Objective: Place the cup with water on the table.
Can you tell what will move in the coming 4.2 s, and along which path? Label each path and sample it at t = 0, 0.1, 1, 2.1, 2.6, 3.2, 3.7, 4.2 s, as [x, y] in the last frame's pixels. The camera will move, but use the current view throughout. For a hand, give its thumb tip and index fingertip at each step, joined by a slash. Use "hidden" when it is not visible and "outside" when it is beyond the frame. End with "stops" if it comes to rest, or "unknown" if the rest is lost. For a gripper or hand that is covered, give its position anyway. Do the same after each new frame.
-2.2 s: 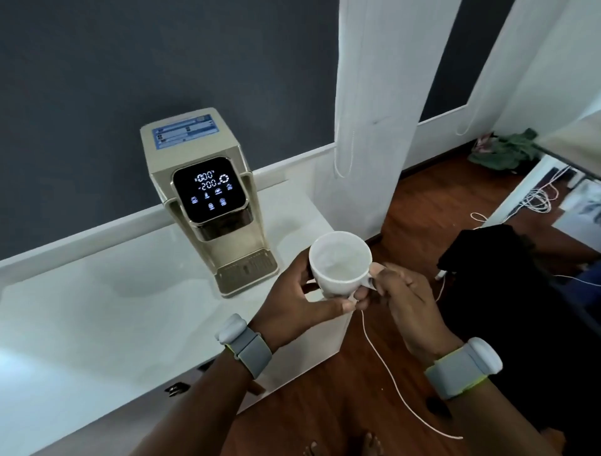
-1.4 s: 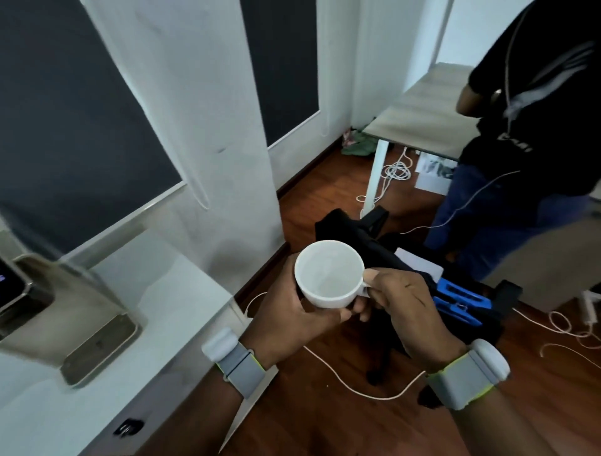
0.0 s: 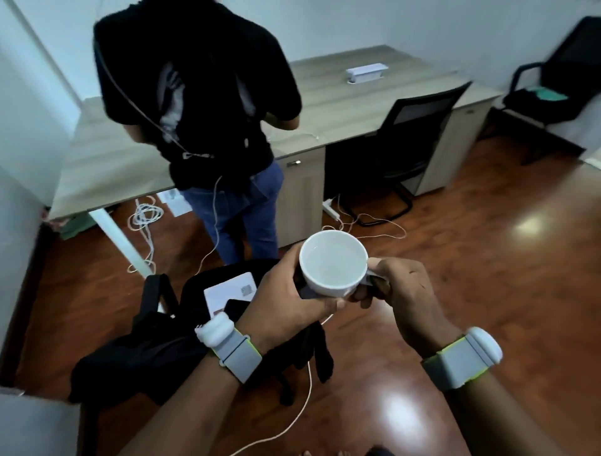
white ceramic cup: [333, 263] [351, 263] [486, 217] [542, 160] [521, 137] [522, 123] [563, 99] [588, 89]
left hand: [344, 303]/[325, 241] [356, 303]/[342, 241] [484, 251]/[477, 200] [548, 184]/[537, 149] [521, 155]/[520, 126] [522, 140]/[522, 115] [560, 118]/[561, 93] [581, 109]/[583, 84]
right hand: [372, 265]/[354, 289] [389, 267]/[370, 290] [532, 222]/[506, 241] [578, 165]/[553, 182] [555, 136]/[529, 162] [554, 121]/[526, 144] [594, 98]/[570, 118] outside

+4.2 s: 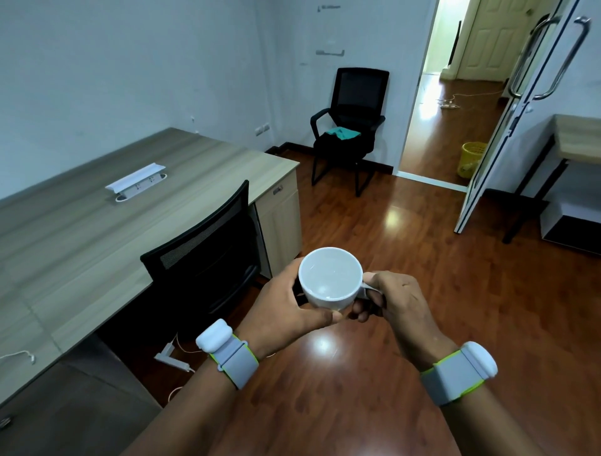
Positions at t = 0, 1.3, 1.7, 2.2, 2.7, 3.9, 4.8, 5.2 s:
white ceramic cup: [331, 278] [295, 180] [298, 163] [306, 141] [297, 136] [241, 123] [207, 127] [200, 139]
left hand: [337, 317]/[324, 260] [294, 200]/[291, 173] [299, 179]/[294, 158] [309, 158]/[302, 136] [299, 150]/[291, 133] [247, 132]/[236, 121] [216, 133]/[200, 125] [208, 145]/[193, 135]
right hand: [368, 280]/[359, 307] [315, 179]/[311, 194] [318, 161]/[308, 172] [323, 137]/[317, 148] [313, 131]/[309, 144] [254, 119]/[257, 123] [216, 122]/[221, 124] [209, 137]/[212, 135]

